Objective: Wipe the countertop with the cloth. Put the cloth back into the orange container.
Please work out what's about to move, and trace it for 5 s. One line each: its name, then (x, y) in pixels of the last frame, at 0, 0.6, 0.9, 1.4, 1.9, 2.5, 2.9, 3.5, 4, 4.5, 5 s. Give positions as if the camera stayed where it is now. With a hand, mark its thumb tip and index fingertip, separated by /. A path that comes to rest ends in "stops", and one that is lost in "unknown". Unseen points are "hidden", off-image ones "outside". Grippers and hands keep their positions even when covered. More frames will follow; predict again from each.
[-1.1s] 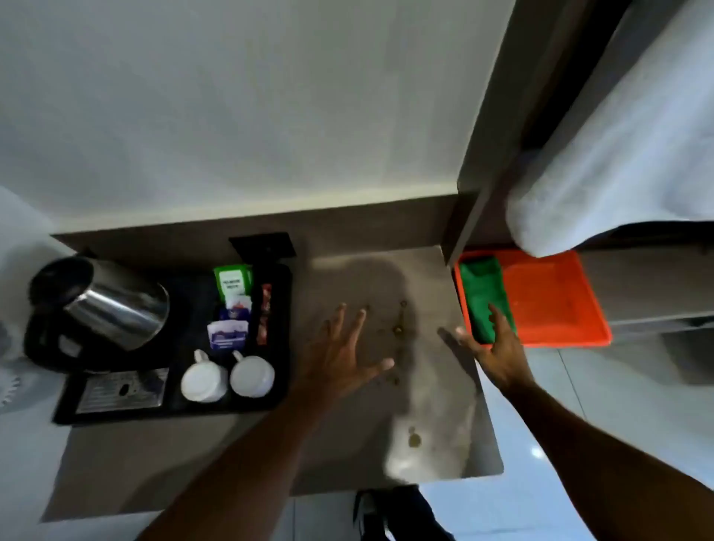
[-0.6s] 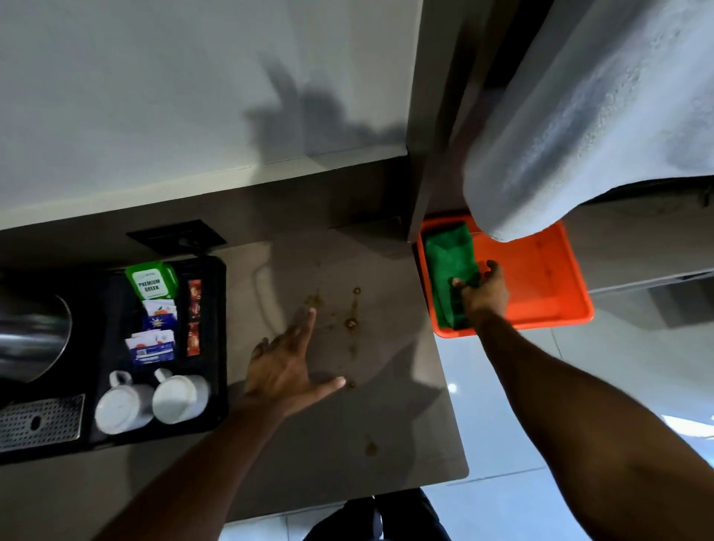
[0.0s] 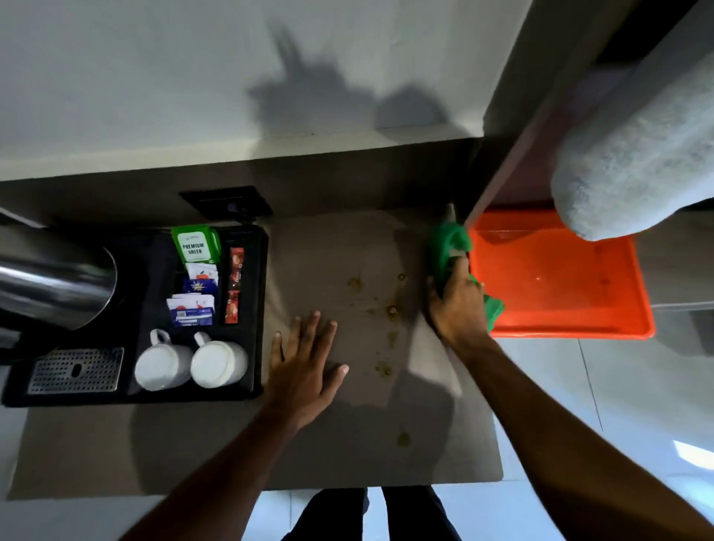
green cloth: (460, 271) (393, 253) (404, 255) (374, 250) (403, 292) (408, 452) (357, 262) (425, 391) (415, 295) (430, 451) (505, 348)
left hand: (343, 368)/(330, 325) (330, 389)/(319, 347) (325, 399)/(309, 354) (326, 399)/(311, 358) (303, 401)/(303, 377) (317, 387)/(311, 352) (312, 384)/(295, 345) (309, 396)/(299, 352) (308, 396)/(300, 354) (317, 413)/(308, 367) (367, 363)/(351, 320)
right hand: (429, 284)/(451, 268) (367, 262)/(370, 234) (377, 261)/(385, 233) (356, 271)/(345, 246) (386, 311)/(375, 284) (379, 482)/(372, 439) (324, 276)/(325, 250) (394, 410)/(394, 373) (391, 321)/(382, 290) (437, 540)/(418, 476) (522, 329)/(512, 296)

